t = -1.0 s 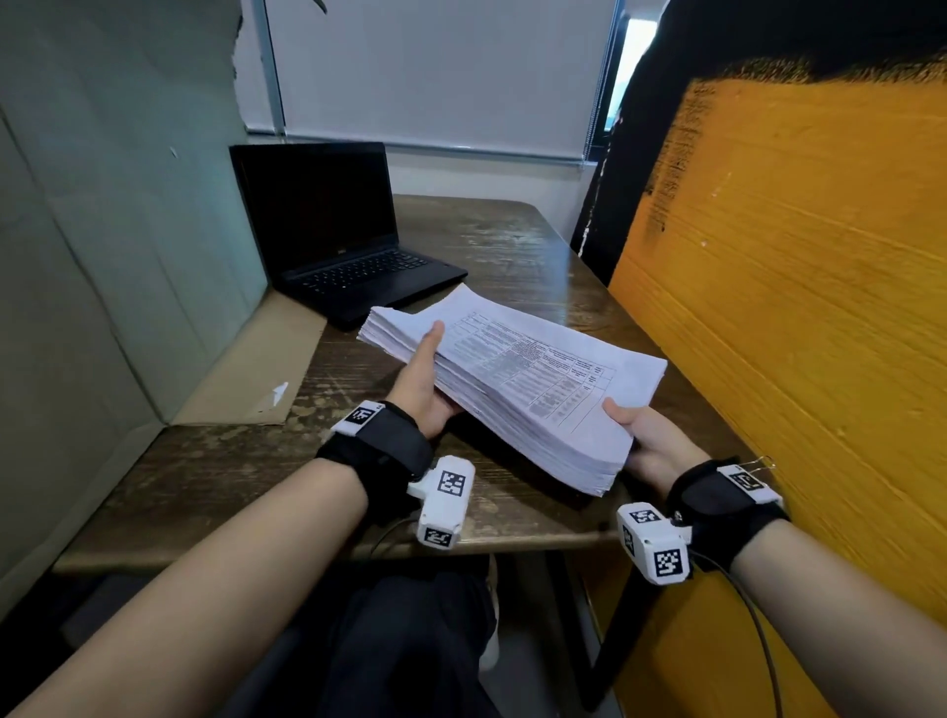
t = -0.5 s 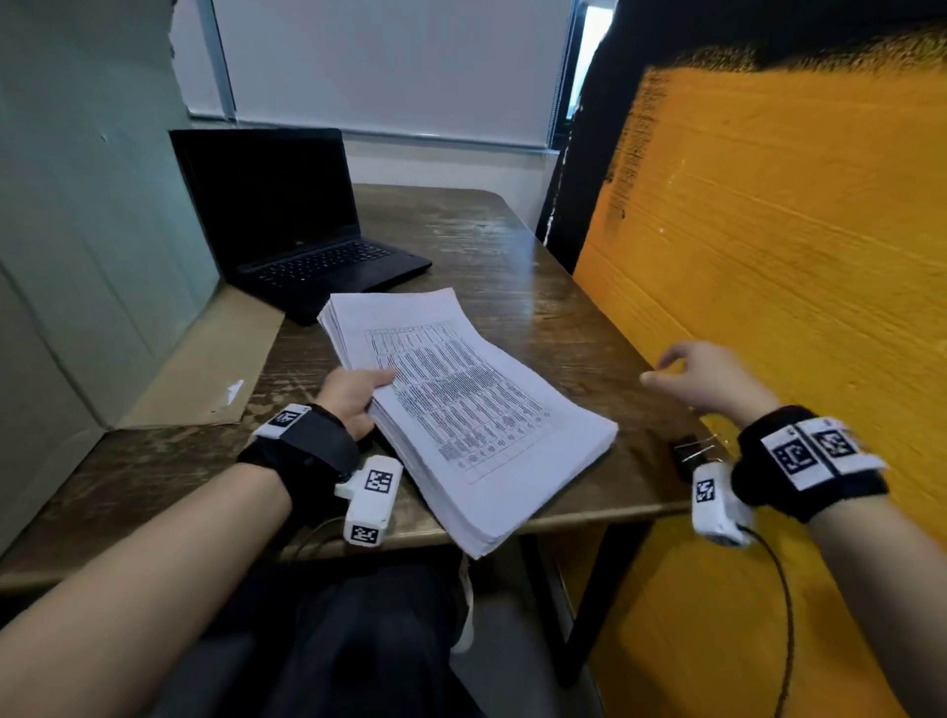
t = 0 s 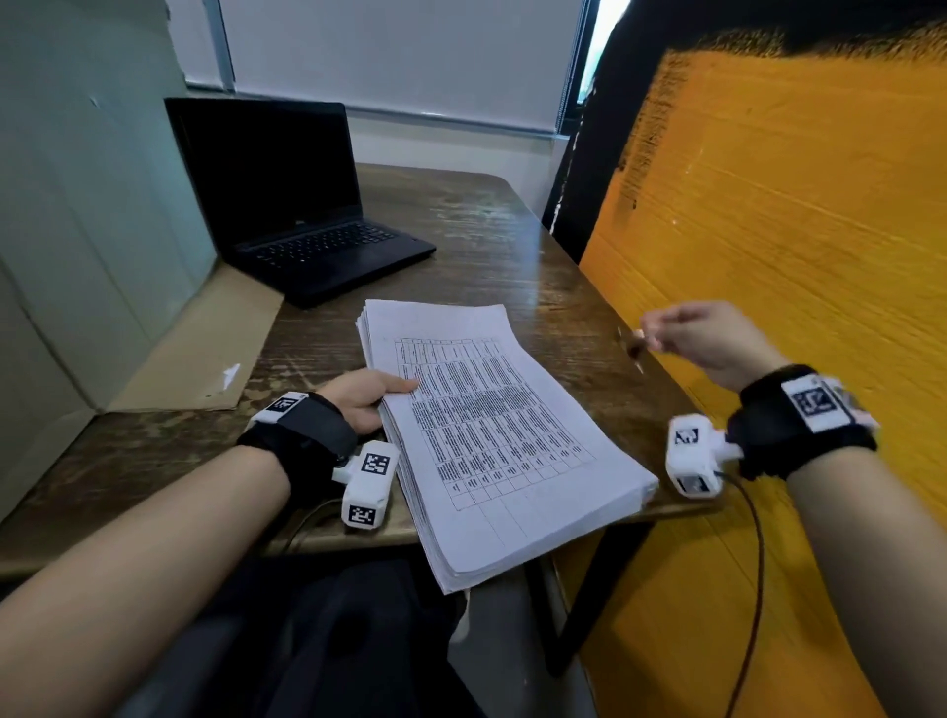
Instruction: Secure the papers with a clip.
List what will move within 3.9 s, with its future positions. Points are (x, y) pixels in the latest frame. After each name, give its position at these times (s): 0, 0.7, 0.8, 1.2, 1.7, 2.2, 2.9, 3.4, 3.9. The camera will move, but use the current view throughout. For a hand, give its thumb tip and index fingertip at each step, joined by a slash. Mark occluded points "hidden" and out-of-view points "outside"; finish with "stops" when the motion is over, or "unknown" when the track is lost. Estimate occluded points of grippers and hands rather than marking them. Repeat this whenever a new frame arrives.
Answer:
stack of printed papers: (488, 426) (482, 463) (484, 462) (485, 461) (485, 461) (485, 461) (477, 453) (489, 395) (496, 365)
black binder clip: (636, 346) (441, 343) (441, 343) (424, 344) (421, 346) (425, 354) (464, 338) (500, 236) (504, 199)
left hand: (414, 391)/(426, 377) (393, 347)/(374, 320) (390, 348)/(361, 297) (405, 347)/(411, 329) (408, 350)/(401, 351) (417, 358)/(404, 357) (395, 353)/(392, 332) (427, 261)/(431, 258) (439, 222)/(458, 198)
right hand: (646, 333)/(645, 329) (464, 323)/(459, 315) (464, 326)/(463, 314) (446, 319)/(453, 312) (423, 313)/(423, 309) (427, 311)/(430, 337) (479, 307)/(477, 323) (502, 171)/(510, 195) (499, 108)/(516, 140)

